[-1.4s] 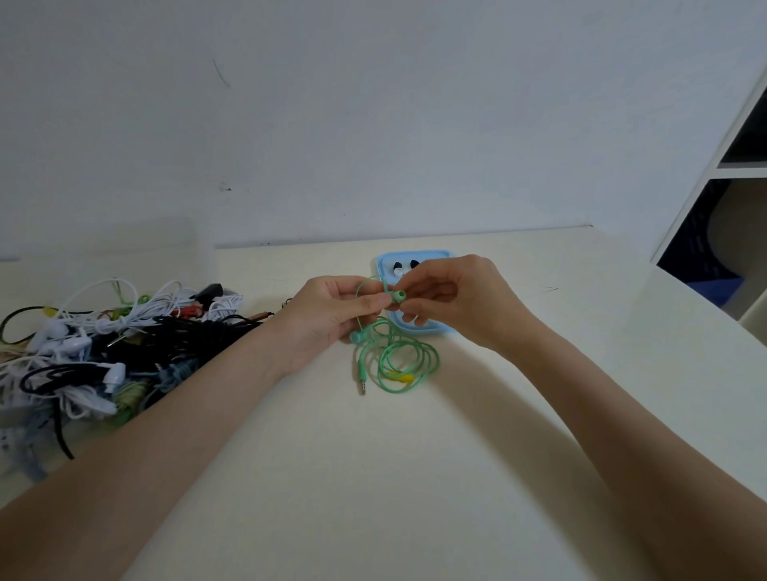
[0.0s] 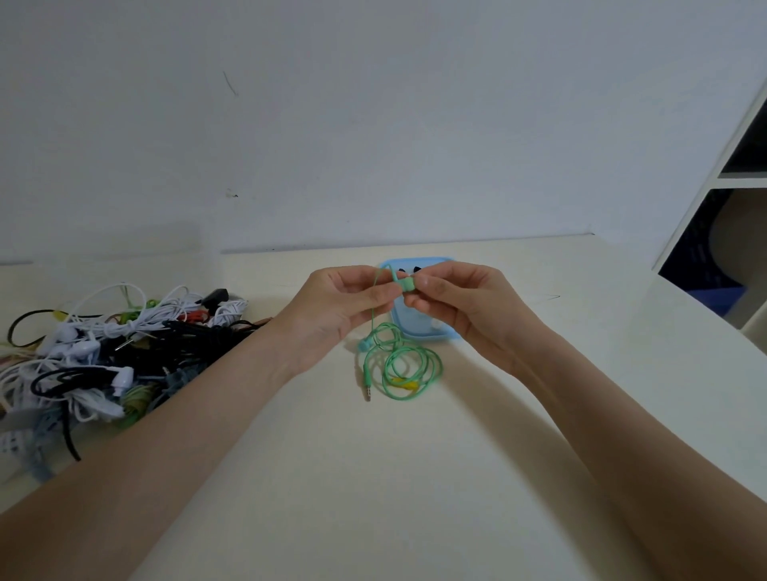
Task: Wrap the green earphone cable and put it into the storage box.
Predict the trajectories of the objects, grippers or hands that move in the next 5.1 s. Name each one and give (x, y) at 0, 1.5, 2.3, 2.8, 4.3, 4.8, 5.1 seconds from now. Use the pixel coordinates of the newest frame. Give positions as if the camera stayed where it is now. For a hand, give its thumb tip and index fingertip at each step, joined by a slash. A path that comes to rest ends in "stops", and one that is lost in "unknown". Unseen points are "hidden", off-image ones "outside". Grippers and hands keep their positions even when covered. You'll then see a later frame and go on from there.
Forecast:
left hand: (396, 291)/(406, 279) (398, 293)/(403, 290) (406, 301)/(405, 285) (404, 305)/(402, 290) (397, 301)/(405, 282) (399, 301)/(407, 279) (400, 290)/(409, 278)
right hand: (418, 281)/(409, 284) (413, 292)/(407, 288) (413, 295)/(410, 288) (410, 301)/(409, 292) (406, 294)/(403, 281) (398, 292)/(404, 280) (395, 300)/(393, 290)

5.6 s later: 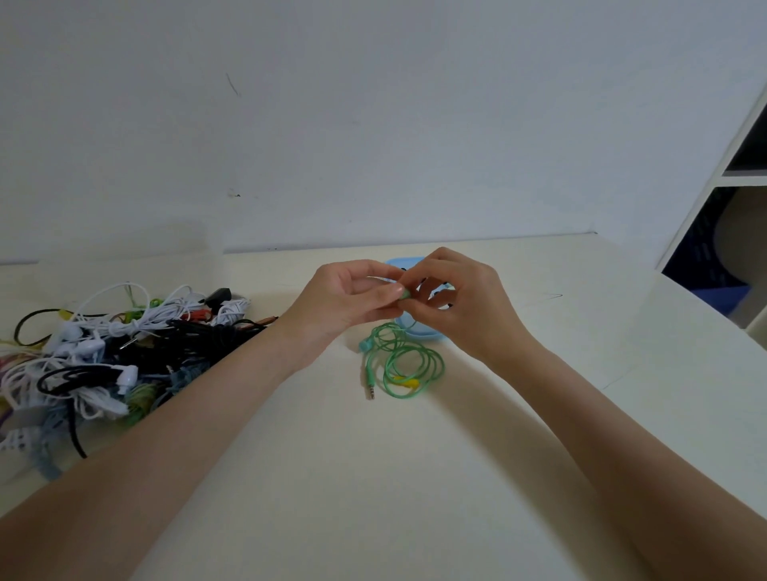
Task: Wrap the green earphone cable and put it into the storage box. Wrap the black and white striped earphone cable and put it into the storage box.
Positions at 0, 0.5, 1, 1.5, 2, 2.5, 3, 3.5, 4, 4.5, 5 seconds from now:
green earphones: (401, 357) (398, 366) (314, 240) (141, 215) (204, 256) (344, 252) stops
black and white striped earphones: (296, 311) (296, 311) (296, 311) (296, 311) (296, 311) (296, 311) (352, 293) (363, 327) (346, 349) (353, 345) (360, 342)
left hand: (404, 287)/(411, 279) (377, 355)/(384, 344) (277, 234)/(275, 217) (127, 204)/(125, 204) (182, 263)/(190, 270) (312, 247)/(325, 246) (372, 297)/(375, 287) (372, 293)/(382, 293) (359, 372)/(392, 370) (415, 345)/(415, 327) (391, 360)/(396, 344)
right hand: (400, 299)/(396, 288) (398, 357)/(398, 351) (308, 243)/(313, 230) (145, 195)/(159, 195) (215, 238)/(208, 241) (365, 236)/(352, 243) (456, 285)/(449, 290) (462, 293)/(451, 295) (460, 295)/(449, 296) (431, 324)/(433, 320) (411, 320)/(413, 317)

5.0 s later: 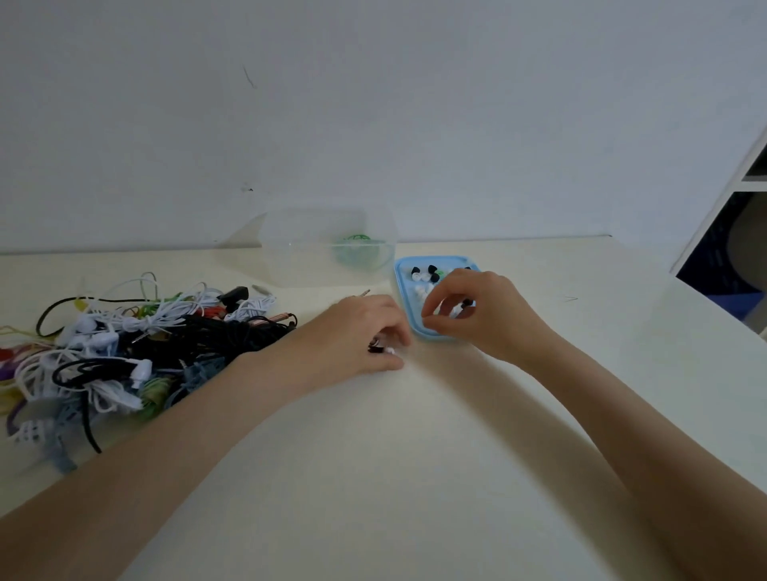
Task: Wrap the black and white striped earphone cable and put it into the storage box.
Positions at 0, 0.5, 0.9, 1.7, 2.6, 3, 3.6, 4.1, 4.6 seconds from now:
black and white striped earphones: (376, 343) (357, 337) (374, 353) (388, 339) (391, 342) (390, 341) (387, 341) (389, 341) (394, 339)
white ear tip: hidden (408, 330) (409, 318) (413, 308) (411, 314) (412, 309) (412, 311) (415, 302) (413, 299)
left hand: (404, 361)/(410, 345) (381, 352)/(385, 347) (407, 323)/(409, 310) (403, 318)/(409, 308) (402, 323)/(414, 308) (403, 319)/(411, 301) (403, 319)/(418, 305) (407, 306)/(418, 279) (410, 308)/(431, 289)
right hand: (426, 320)/(428, 318) (408, 334)/(409, 333) (415, 316)/(407, 313) (417, 315)/(410, 306) (417, 319)/(421, 311) (415, 313)/(414, 309) (419, 317)/(418, 315) (430, 300)/(423, 295) (459, 306)/(457, 309)

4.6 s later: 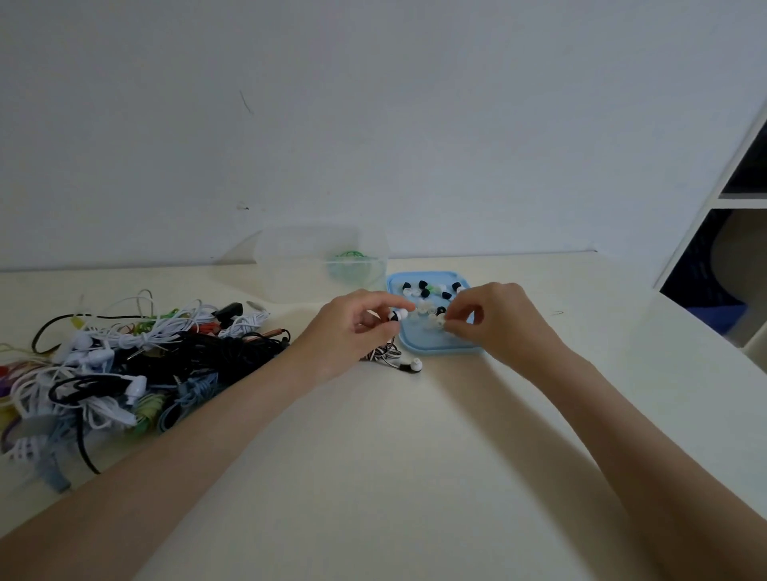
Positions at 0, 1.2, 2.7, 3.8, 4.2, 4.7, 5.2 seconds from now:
black and white striped earphones: (383, 353) (383, 353) (372, 343) (360, 360) stops
white ear tip: (403, 314) (388, 344) hidden (390, 340) stops
white ear tip: (441, 320) hidden (402, 313) (398, 321) stops
left hand: (399, 323)/(420, 304) (389, 355)/(400, 342) (393, 316)/(391, 309) (394, 330)/(388, 320) stops
right hand: (448, 320)/(446, 323) (410, 354)/(403, 351) (409, 320)/(401, 307) (402, 323)/(395, 319) (403, 320)/(397, 314) stops

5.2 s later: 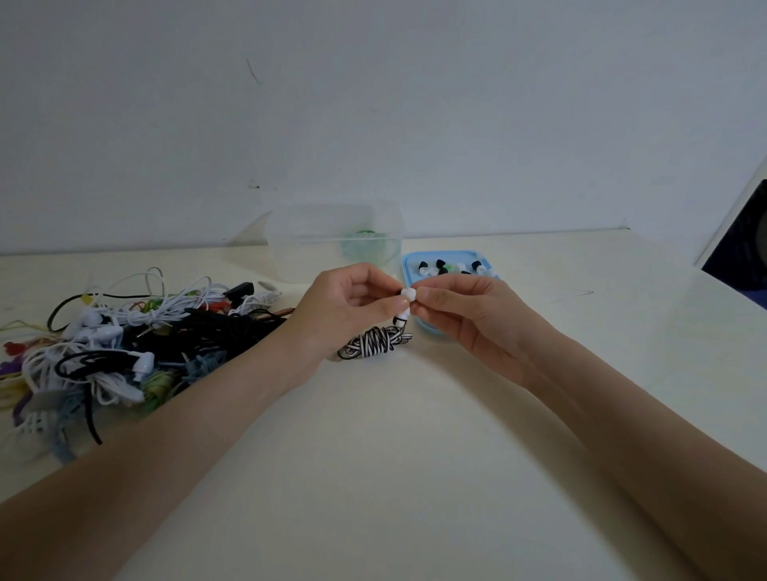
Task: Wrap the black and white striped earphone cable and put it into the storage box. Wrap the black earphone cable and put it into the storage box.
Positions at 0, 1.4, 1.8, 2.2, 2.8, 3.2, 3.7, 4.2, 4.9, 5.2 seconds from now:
black and white striped earphones: (374, 343) (377, 343) (377, 344) (376, 345) (378, 344) (375, 344) (377, 341) (379, 248) (341, 260) (329, 264)
white ear tip: (410, 294) (406, 298) (410, 301) (409, 297) (407, 296) (402, 296) (403, 320) hidden hidden hidden
left hand: (407, 302)/(405, 294) (404, 312)/(398, 298) (409, 314)/(402, 299) (411, 311)/(399, 300) (409, 310)/(395, 300) (401, 308)/(400, 296) (412, 345)/(413, 320) (382, 262)/(390, 234) (312, 268)/(315, 263) (281, 342)/(278, 314)
right hand: (416, 294)/(406, 290) (415, 299)/(404, 294) (415, 302)/(405, 296) (416, 295)/(406, 293) (415, 293)/(407, 293) (412, 291)/(404, 294) (414, 302)/(405, 306) (397, 238)/(391, 241) (314, 270)/(303, 272) (275, 357)/(274, 325)

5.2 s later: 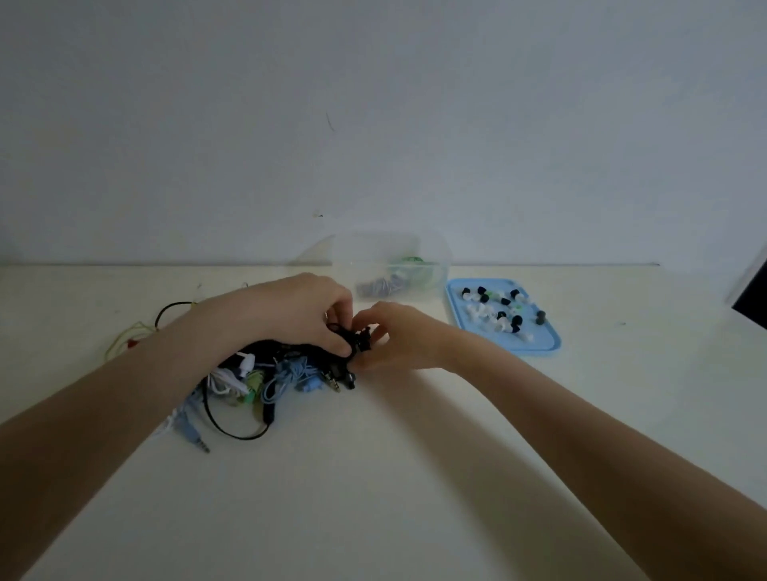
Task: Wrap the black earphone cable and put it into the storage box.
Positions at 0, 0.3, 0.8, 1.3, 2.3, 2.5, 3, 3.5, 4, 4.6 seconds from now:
black earphones: (336, 349) (355, 285) (449, 320) (467, 350) (472, 343) (479, 345) (492, 364) (496, 361) (488, 357) (489, 350)
black ear tip: hidden hidden hidden hidden hidden hidden hidden (505, 317) (506, 301) (499, 306)
left hand: (355, 353)/(353, 329) (387, 279)/(382, 265) (453, 294)/(465, 291) (476, 342)/(486, 314) (477, 313)/(482, 301) (484, 322)/(499, 309) (493, 331)/(505, 324) (495, 322)/(504, 314) (489, 320)/(499, 311) (490, 312)/(496, 297)
right hand: (347, 365)/(343, 337) (375, 302)/(362, 278) (479, 294)/(462, 294) (495, 310)/(492, 316) (521, 312)/(509, 313) (519, 316)/(505, 316) (512, 327)/(506, 324) (522, 323)/(507, 315) (516, 307)/(506, 298) (507, 310)/(497, 302)

